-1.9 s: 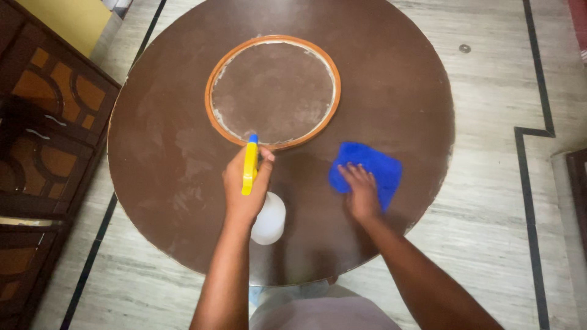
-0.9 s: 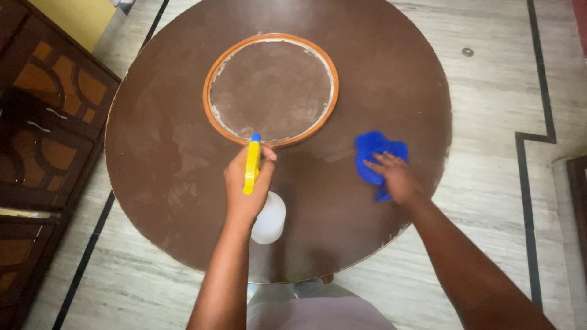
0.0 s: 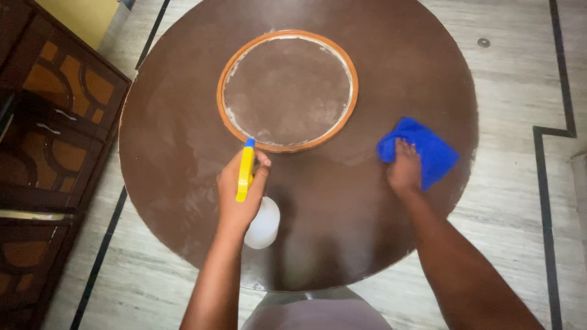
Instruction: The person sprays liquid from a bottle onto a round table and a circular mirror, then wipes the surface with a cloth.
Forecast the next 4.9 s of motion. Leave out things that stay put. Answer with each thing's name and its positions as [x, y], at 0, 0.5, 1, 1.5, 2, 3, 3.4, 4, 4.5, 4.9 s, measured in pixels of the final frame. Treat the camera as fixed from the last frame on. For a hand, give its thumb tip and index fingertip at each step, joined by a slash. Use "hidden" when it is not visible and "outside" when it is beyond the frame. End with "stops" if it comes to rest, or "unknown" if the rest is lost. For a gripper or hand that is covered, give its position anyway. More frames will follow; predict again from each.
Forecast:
white spray bottle with yellow trigger: [253, 197] [214, 193] [185, 192] [172, 187] [183, 184] [286, 191] [309, 193] [309, 203] [298, 201] [288, 202]
blue cleaning cloth: [417, 152] [341, 160] [293, 178] [258, 188] [273, 194] [398, 176] [423, 183] [387, 195] [356, 211] [340, 214]
left hand: [265, 165]/[264, 163] [227, 160]/[227, 159] [200, 160]/[199, 160] [187, 155]/[188, 154] [198, 154]/[198, 151] [299, 159]/[299, 157] [321, 159]/[320, 159] [320, 167]/[319, 166] [308, 165]/[306, 162] [300, 166]/[297, 164]
right hand: [398, 165]/[401, 140] [326, 174]/[321, 149] [277, 192]/[270, 168] [257, 217]/[232, 197] [276, 225]/[254, 210] [408, 198]/[391, 188] [419, 207]/[408, 183] [374, 220]/[373, 196] [350, 230]/[336, 214] [340, 238]/[318, 224]

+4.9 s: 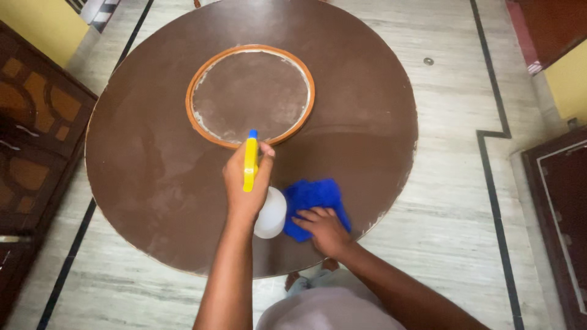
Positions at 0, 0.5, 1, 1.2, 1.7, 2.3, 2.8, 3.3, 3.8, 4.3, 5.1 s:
white spray bottle with yellow trigger: [260, 187] [260, 184] [278, 179] [289, 176] [304, 164] [299, 157] [286, 146] [272, 142] [259, 146] [253, 148] [259, 144]
blue cleaning cloth: [315, 208] [313, 207] [325, 199] [341, 187] [374, 160] [388, 111] [386, 101] [357, 99] [319, 110] [304, 131] [286, 151]
left hand: [269, 151]/[266, 149] [269, 147]/[266, 146] [284, 140]/[281, 141] [294, 138]/[292, 139] [307, 126]/[303, 127] [297, 125]/[294, 124] [284, 114]/[281, 113] [270, 111]/[268, 111] [257, 116]/[256, 117] [251, 118]/[249, 118] [252, 111]/[250, 115]
right hand: [315, 232]/[294, 219] [310, 230]/[291, 218] [335, 217]/[317, 217] [357, 207]/[336, 205] [394, 177]/[371, 170] [390, 126]/[391, 116] [377, 114]/[375, 98] [348, 118]/[341, 100] [312, 133]/[301, 117] [296, 150]/[285, 137] [292, 171]/[278, 172]

